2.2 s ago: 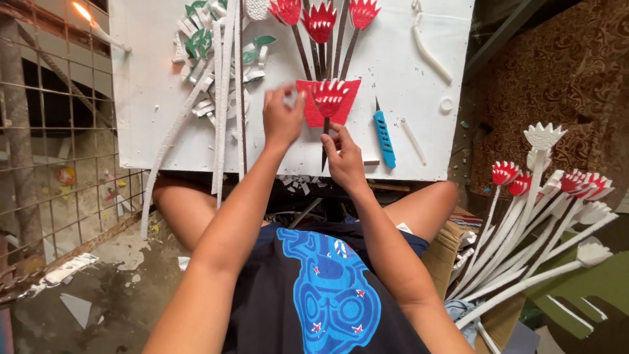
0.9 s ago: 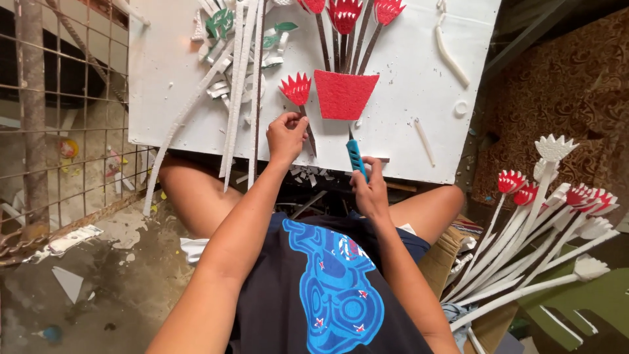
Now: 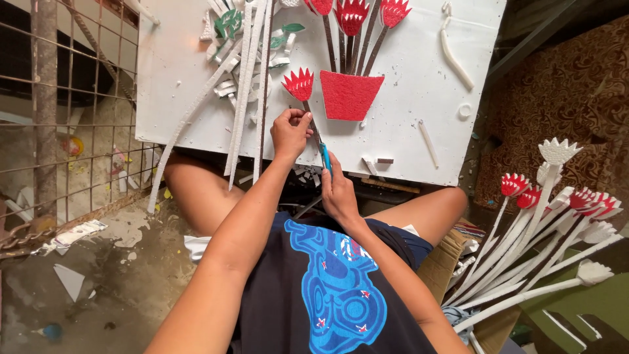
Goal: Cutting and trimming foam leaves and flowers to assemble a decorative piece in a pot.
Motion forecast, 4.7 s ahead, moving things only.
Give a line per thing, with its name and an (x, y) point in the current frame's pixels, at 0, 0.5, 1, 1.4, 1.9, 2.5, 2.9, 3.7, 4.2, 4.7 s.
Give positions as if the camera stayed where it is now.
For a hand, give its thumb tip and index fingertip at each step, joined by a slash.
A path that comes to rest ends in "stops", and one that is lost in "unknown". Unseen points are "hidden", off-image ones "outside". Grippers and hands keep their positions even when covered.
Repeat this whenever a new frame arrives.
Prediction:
red foam flower with short brown stem: (303, 93) (303, 92) (304, 93) (303, 94) (303, 92) (303, 92) (305, 93) (305, 93) (316, 91) (331, 93)
blue utility knife: (325, 158) (324, 154) (323, 151) (322, 150) (321, 148) (339, 172) (324, 155) (336, 188) (408, 136) (421, 150)
left hand: (309, 115)/(304, 117) (314, 126)/(304, 116) (314, 128)/(305, 117) (313, 128)/(305, 117) (313, 127)/(305, 116) (313, 126)/(305, 115) (314, 126)/(306, 116) (314, 126)/(307, 117) (324, 127)/(316, 113) (336, 131)/(331, 117)
right hand: (325, 170)/(326, 149) (324, 169)/(325, 147) (325, 167)/(328, 148) (323, 164)/(325, 145) (322, 162)/(324, 146) (338, 186)/(339, 165) (325, 167)/(327, 146) (338, 205)/(337, 182) (403, 150)/(414, 132) (337, 144)/(335, 134)

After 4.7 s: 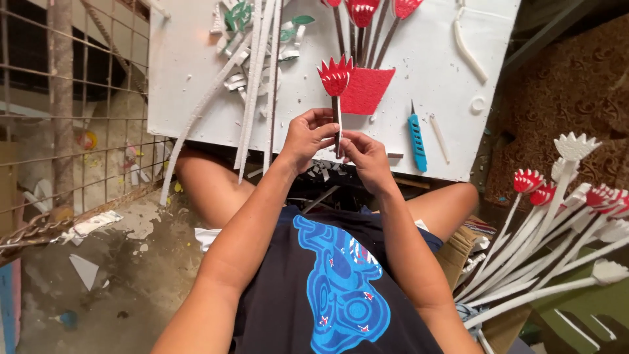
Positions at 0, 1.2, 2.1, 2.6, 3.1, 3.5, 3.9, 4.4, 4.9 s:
red foam flower with short brown stem: (335, 88) (429, 93) (459, 43) (427, 41) (412, 50) (411, 53) (408, 50) (468, 36) (377, 102)
red foam pot with flowers: (365, 89) (365, 89) (360, 122) (359, 129) (359, 132) (359, 132) (358, 133) (349, 131) (353, 91)
left hand: (340, 128)/(335, 113) (364, 97)/(345, 71) (346, 111)/(345, 90) (353, 124)/(352, 91) (352, 128)/(351, 96) (353, 128)/(350, 96) (355, 132)/(353, 98) (346, 126)/(337, 99) (352, 79)/(330, 59)
right hand: (341, 141)/(339, 131) (405, 120)/(407, 115) (414, 70)/(429, 57) (393, 78)/(401, 66) (390, 89)/(391, 71) (383, 83)/(389, 82) (383, 81)/(383, 80) (428, 66)/(428, 62) (361, 132)/(366, 119)

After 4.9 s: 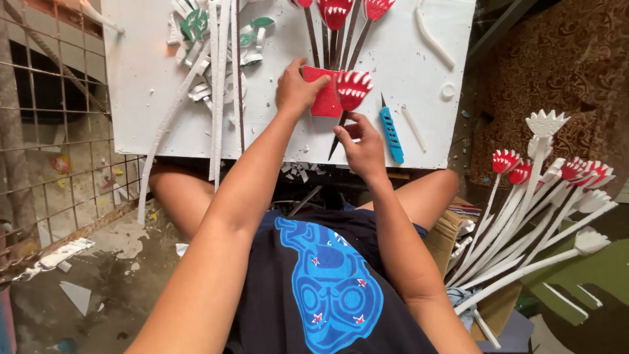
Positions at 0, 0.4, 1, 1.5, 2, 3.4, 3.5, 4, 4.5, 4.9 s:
red foam flower with short brown stem: (350, 100) (299, 104) (288, 92) (288, 89) stops
blue utility knife: (391, 132) (391, 132) (376, 129) (288, 164) (272, 164) (267, 157) (267, 157) (268, 154) (271, 153) (276, 155)
left hand: (326, 79)/(302, 60) (308, 124)/(304, 120) (296, 113)/(287, 105) (297, 109)/(289, 103) (297, 108)/(288, 103) (302, 120)/(290, 105) stops
right hand: (337, 131)/(342, 117) (307, 133)/(305, 117) (390, 141)/(399, 131) (322, 169)/(324, 155) (316, 171)/(315, 152) (311, 168)/(311, 145) stops

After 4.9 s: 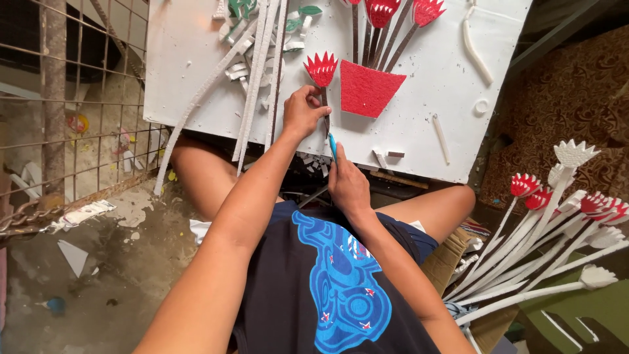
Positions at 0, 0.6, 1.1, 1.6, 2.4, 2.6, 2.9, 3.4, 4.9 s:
red foam flower with short brown stem: (322, 79) (323, 79) (323, 84) (389, 89) (442, 71) (450, 81) (455, 53) (437, 50) (492, 34)
blue utility knife: (333, 148) (353, 180) (434, 132) (446, 147) stops
red foam pot with flowers: (370, 88) (370, 88) (370, 88) (370, 88) (371, 101) (364, 112) (369, 124) (368, 127) (364, 127)
left hand: (330, 114)/(320, 97) (330, 113)/(320, 98) (328, 108)/(320, 101) (385, 114)/(377, 102) (362, 105)/(353, 80) (365, 109)/(350, 78) (366, 123)/(358, 93) (368, 126)/(362, 96) (362, 124)/(355, 99)
right hand: (333, 166)/(339, 144) (350, 195)/(351, 170) (423, 143)/(435, 129) (372, 126)/(378, 112) (413, 95)/(416, 92) (414, 109)/(422, 100) (409, 81)/(425, 65) (402, 77)/(412, 68) (441, 59)/(463, 33)

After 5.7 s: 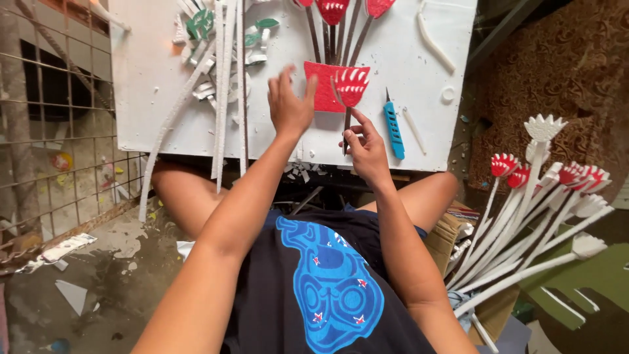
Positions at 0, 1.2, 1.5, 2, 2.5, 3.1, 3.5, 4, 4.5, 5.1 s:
red foam flower with short brown stem: (350, 97) (293, 91) (288, 89) stops
blue utility knife: (393, 127) (355, 141) (313, 151) (295, 146) (297, 144) stops
left hand: (315, 78)/(294, 68) (300, 114)/(298, 113) (296, 112)/(288, 105) (295, 111)/(288, 104) (300, 120)/(289, 104) stops
right hand: (347, 134)/(351, 109) (358, 151)/(364, 142) (327, 161)/(324, 149) (313, 155)/(311, 137) (313, 155)/(312, 138) (313, 154)/(310, 138) (312, 154)/(311, 139) (311, 152)/(311, 138) (313, 150)/(312, 138) (311, 152)/(314, 143)

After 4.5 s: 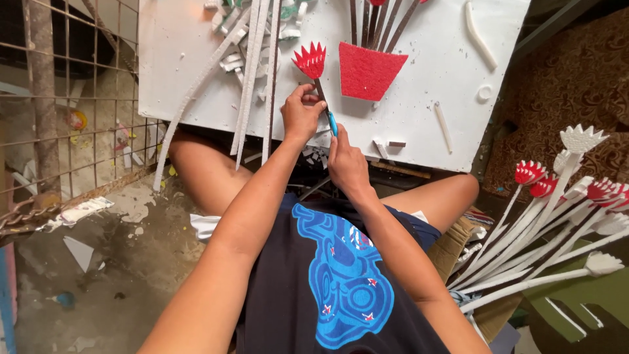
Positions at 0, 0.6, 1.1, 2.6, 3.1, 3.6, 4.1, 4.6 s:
red foam flower with short brown stem: (313, 71) (311, 70) (312, 69) (314, 67) (329, 73) (323, 58) (444, 69) (438, 51)
blue utility knife: (332, 125) (331, 127) (336, 151) (392, 148) (421, 123) stops
left hand: (323, 106)/(313, 89) (322, 105)/(312, 88) (321, 104)/(311, 88) (320, 102)/(312, 88) (338, 111)/(331, 95) (331, 100)/(325, 85) (356, 78)/(345, 56) (354, 75)/(348, 53)
right hand: (335, 139)/(334, 126) (333, 140)/(335, 131) (339, 164)/(342, 152) (390, 155)/(394, 145) (403, 124)/(409, 119) (333, 167)/(332, 166) (421, 95)/(419, 87) (425, 78)/(419, 66)

